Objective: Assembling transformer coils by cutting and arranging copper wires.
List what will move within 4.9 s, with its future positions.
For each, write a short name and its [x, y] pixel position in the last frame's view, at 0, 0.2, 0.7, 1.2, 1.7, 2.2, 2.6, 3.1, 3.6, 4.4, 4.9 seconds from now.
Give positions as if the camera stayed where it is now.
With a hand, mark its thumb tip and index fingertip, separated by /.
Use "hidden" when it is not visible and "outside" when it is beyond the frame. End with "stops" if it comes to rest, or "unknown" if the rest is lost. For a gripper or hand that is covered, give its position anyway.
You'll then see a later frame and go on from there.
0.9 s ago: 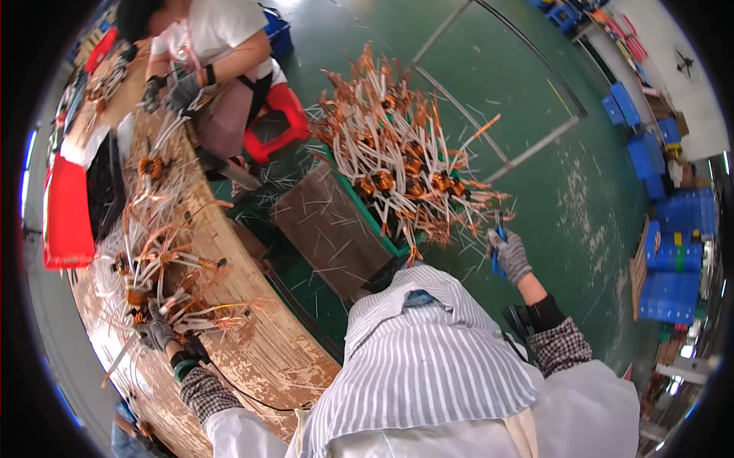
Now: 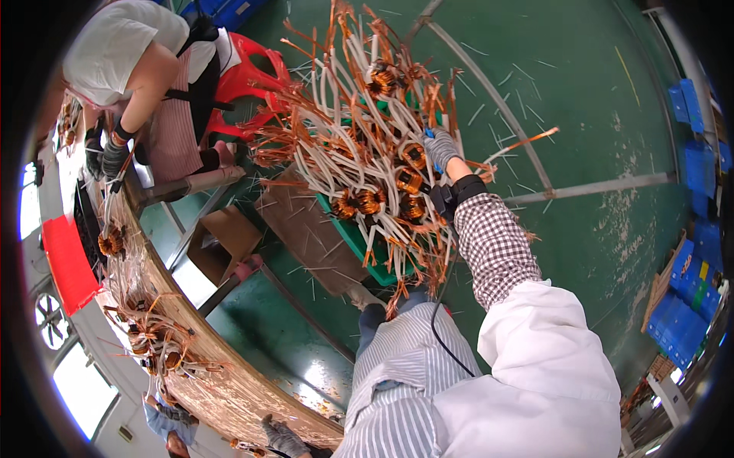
copper toroidal coil with white-sleeved leads: [414, 153] [416, 156] [427, 308] outside [262, 426] [274, 422] [279, 414] [285, 419] [287, 422] [249, 419] [220, 414]
blue-handled wire cutters: [432, 142] [433, 144] [476, 339] outside outside outside [337, 414] [321, 397] [317, 410] [361, 432] [372, 331]
left hand: [266, 418]/[259, 412] [285, 415]/[275, 406] [309, 367]/[300, 341] [330, 433]/[304, 397] [289, 412]/[249, 394] [291, 423]/[247, 418] [296, 419]/[255, 409] [299, 421]/[256, 415] [302, 423]/[259, 418] [264, 425]/[225, 414] [222, 434]/[211, 417]
right hand: [420, 136]/[427, 141] [418, 133]/[422, 138] [465, 335]/[461, 325] outside outside outside [315, 410]/[318, 398] [333, 405]/[321, 389] [327, 414]/[310, 405] [338, 427]/[339, 415] [353, 339]/[358, 313]

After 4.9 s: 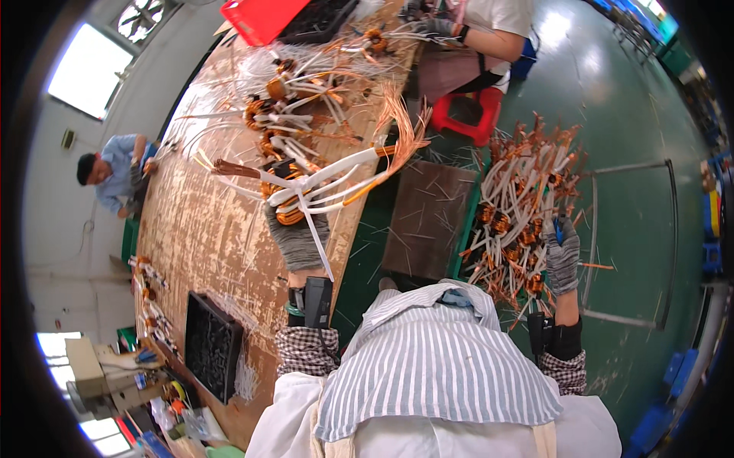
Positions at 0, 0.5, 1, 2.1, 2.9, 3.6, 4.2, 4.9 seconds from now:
copper toroidal coil with white-sleeved leads: [287, 197] [318, 188] [338, 174] [374, 181] [392, 176] [435, 175] [423, 170] [384, 169]
blue-handled wire cutters: [557, 227] [413, 208] [416, 185] [453, 205] [469, 200] [492, 193] [481, 169] [462, 170]
left hand: [263, 207]/[286, 183] [294, 188]/[318, 169] [314, 168]/[343, 150] [368, 198]/[375, 169] [387, 191]/[389, 165] [432, 185]/[428, 164] [414, 167]/[422, 156] [373, 166]/[385, 154]
right hand: [548, 223]/[551, 218] [408, 216]/[421, 195] [413, 194]/[431, 173] [446, 208]/[459, 182] [462, 209]/[463, 185] [482, 188]/[487, 177] [485, 177]/[492, 152] [465, 171]/[464, 155]

